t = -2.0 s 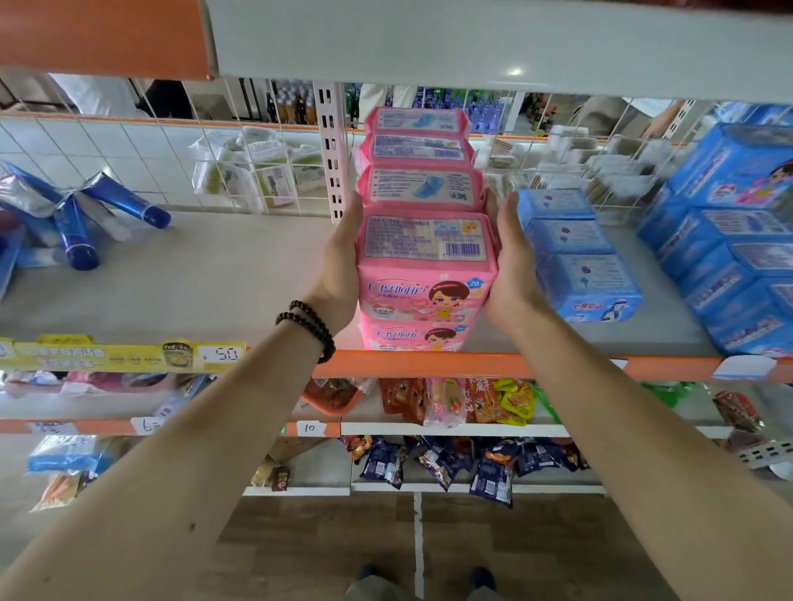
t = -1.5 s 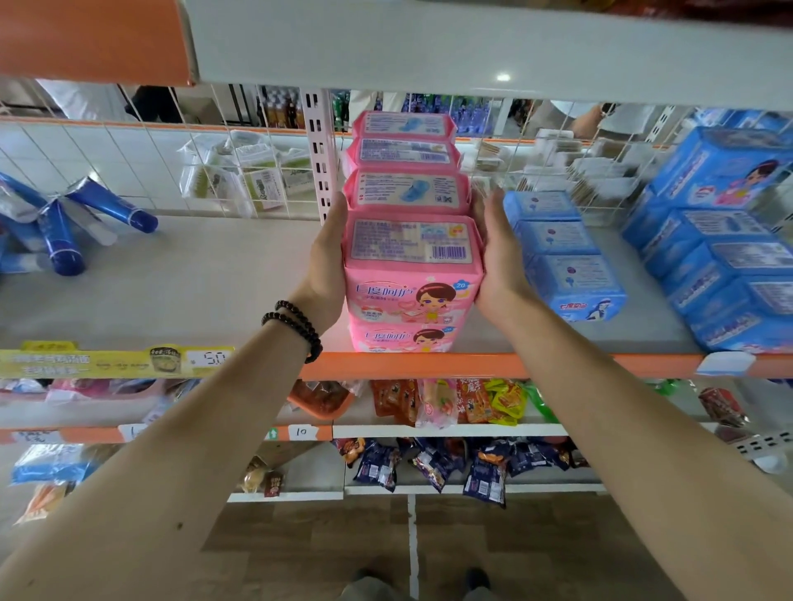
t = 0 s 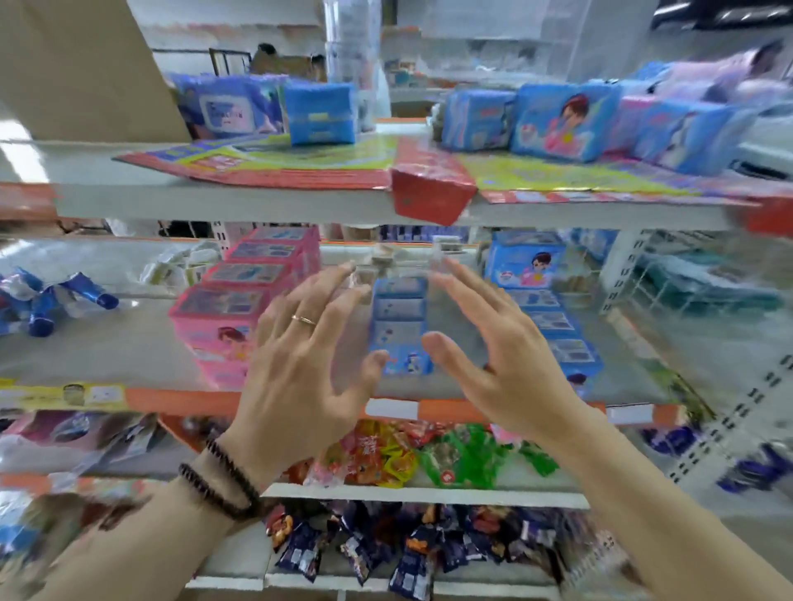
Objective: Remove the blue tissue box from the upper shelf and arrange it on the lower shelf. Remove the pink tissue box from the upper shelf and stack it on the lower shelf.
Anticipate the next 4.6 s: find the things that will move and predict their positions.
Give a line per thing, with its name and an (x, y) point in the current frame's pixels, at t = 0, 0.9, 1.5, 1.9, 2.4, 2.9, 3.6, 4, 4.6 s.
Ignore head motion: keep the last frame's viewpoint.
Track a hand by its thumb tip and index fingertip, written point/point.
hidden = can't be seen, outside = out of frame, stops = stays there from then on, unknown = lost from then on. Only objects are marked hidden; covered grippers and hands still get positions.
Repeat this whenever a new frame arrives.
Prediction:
blue tissue pack with cartoon girl: (564, 121) (564, 121) (564, 121) (564, 121) (561, 121) (558, 99) (305, 48) (258, 173) (371, 394)
left hand: (380, 351)/(363, 290) (422, 157)/(404, 93) (376, 26)/outside (492, 94)/(488, 57) (529, 124)/(525, 89) (521, 113)/(491, 78) outside (123, 134)/(151, 106) (306, 390)/(338, 374)
right hand: (425, 330)/(433, 270) (484, 107)/(495, 34) (438, 39)/outside (551, 71)/(567, 11) (572, 107)/(596, 103) (569, 94)/(583, 59) outside (288, 129)/(353, 36) (401, 382)/(439, 306)

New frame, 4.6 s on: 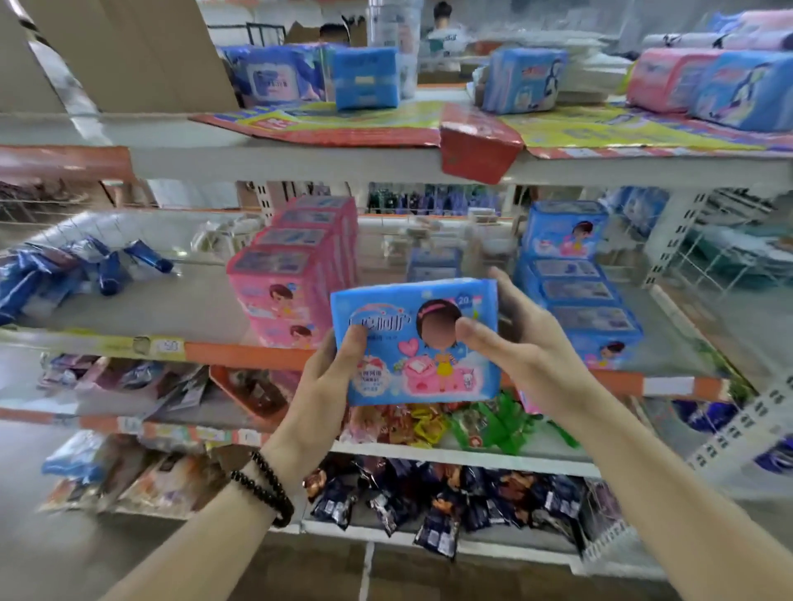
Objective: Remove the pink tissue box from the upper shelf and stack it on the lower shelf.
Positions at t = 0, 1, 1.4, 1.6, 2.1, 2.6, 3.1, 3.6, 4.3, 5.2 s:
blue tissue pack with cartoon girl: (416, 342) (514, 365) (513, 327) (523, 315) (584, 272) (584, 248) (576, 243) (580, 243) stops
left hand: (361, 330)/(386, 322) (489, 368)/(486, 342) (487, 334)/(490, 316) (504, 320)/(500, 301) (560, 288)/(559, 268) (565, 264)/(561, 247) (552, 260)/(544, 243) (554, 259)/(544, 242) (556, 262)/(545, 244) (560, 268)/(540, 255)
right hand: (450, 323)/(483, 262) (555, 366)/(547, 351) (550, 332)/(548, 323) (551, 321)/(550, 299) (611, 281)/(608, 260) (605, 258)/(606, 247) (598, 253)/(603, 233) (600, 253)/(604, 233) (602, 256)/(599, 250) (590, 264)/(595, 253)

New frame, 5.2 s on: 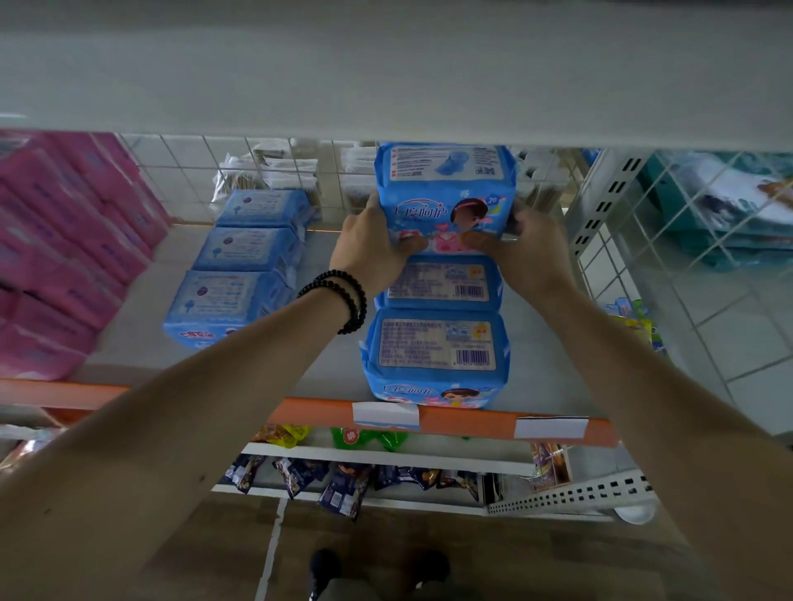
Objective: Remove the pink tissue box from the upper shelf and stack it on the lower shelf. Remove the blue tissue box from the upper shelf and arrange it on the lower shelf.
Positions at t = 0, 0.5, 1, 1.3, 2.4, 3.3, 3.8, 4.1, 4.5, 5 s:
blue tissue pack with cartoon girl: (445, 196) (429, 213) stops
small light-blue tissue pack with red lettering: outside outside outside outside outside outside outside outside outside (302, 373)
left hand: (421, 236)/(398, 210) (417, 249)/(364, 188) (361, 339)/(333, 251) (197, 443)/(179, 327) unknown
right hand: (461, 233)/(478, 211) (465, 229)/(508, 175) (408, 318)/(458, 241) (228, 444)/(322, 305) unknown

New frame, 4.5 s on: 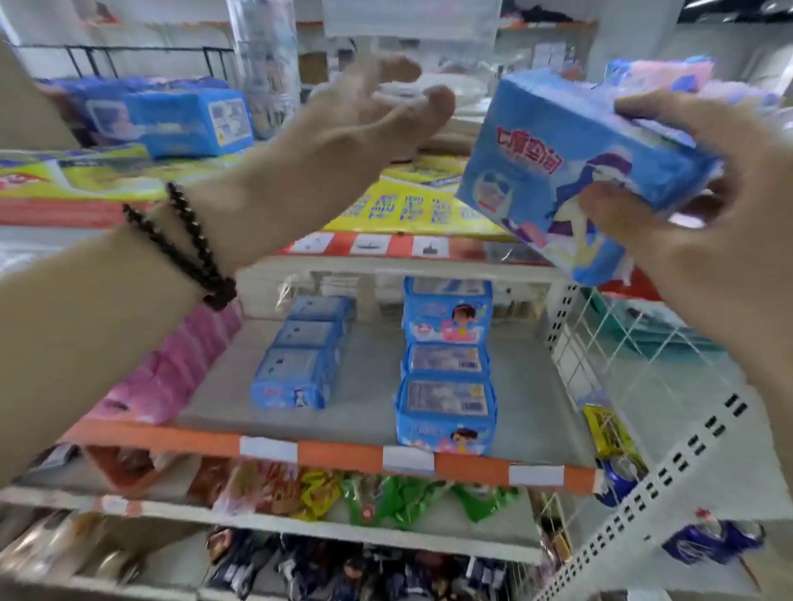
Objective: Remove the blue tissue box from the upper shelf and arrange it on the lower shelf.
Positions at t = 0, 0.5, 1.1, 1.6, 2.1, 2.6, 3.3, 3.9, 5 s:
small light-blue tissue pack with red lettering: (509, 230) (386, 372) (199, 587) outside (201, 572) (267, 492) (248, 443) (262, 423) (285, 407)

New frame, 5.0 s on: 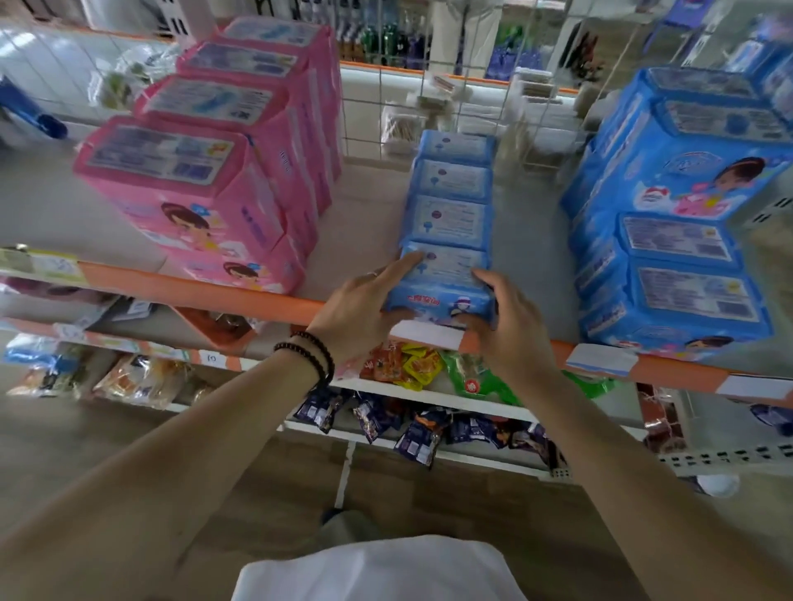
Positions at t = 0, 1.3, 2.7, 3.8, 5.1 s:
small light-blue tissue pack with red lettering: (446, 222) (446, 222) (522, 170) (519, 124) (450, 123)
small light-blue tissue pack with red lettering: (451, 181) (451, 181) (451, 181) (443, 186) (444, 198)
left hand: (410, 310)/(418, 247) (412, 281)/(394, 257) (434, 230)/(412, 224) (438, 226)/(412, 180) (432, 227)/(420, 191)
right hand: (460, 313)/(477, 274) (431, 247)/(481, 146) (558, 154)/(537, 175) (553, 102)/(529, 127) (480, 101)/(470, 123)

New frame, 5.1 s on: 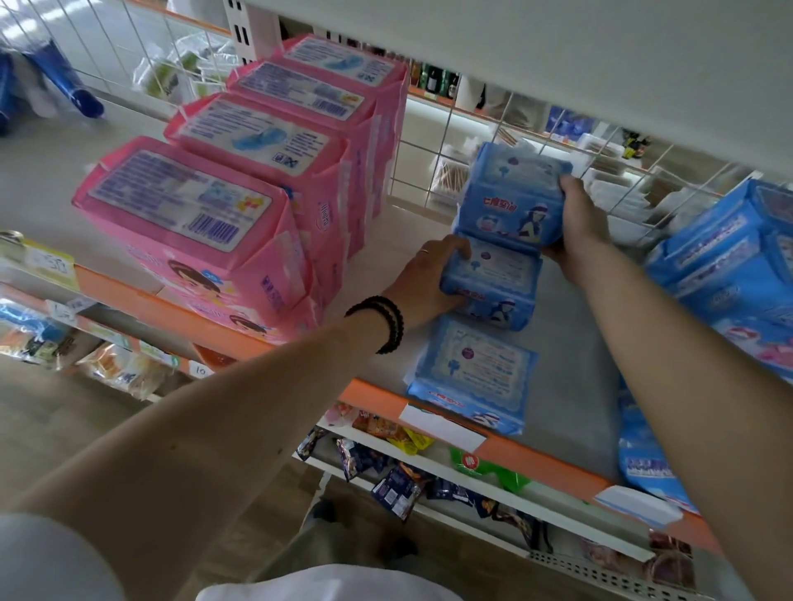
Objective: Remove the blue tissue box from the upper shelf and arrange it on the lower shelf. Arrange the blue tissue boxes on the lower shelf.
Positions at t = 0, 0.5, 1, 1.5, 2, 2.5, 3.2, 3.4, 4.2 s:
small light-blue tissue pack with red lettering: (475, 373) (475, 373) (489, 325) (518, 241) (542, 281) stops
left hand: (470, 303)/(464, 261) (447, 324)/(417, 269) (472, 362)/(460, 287) (499, 265)/(488, 213) (515, 292)/(480, 241) outside/(792, 382) unknown
right hand: (553, 180)/(534, 198) (602, 217)/(567, 240) (493, 371)/(532, 309) (519, 270)/(540, 243) (529, 298)/(572, 267) outside unknown

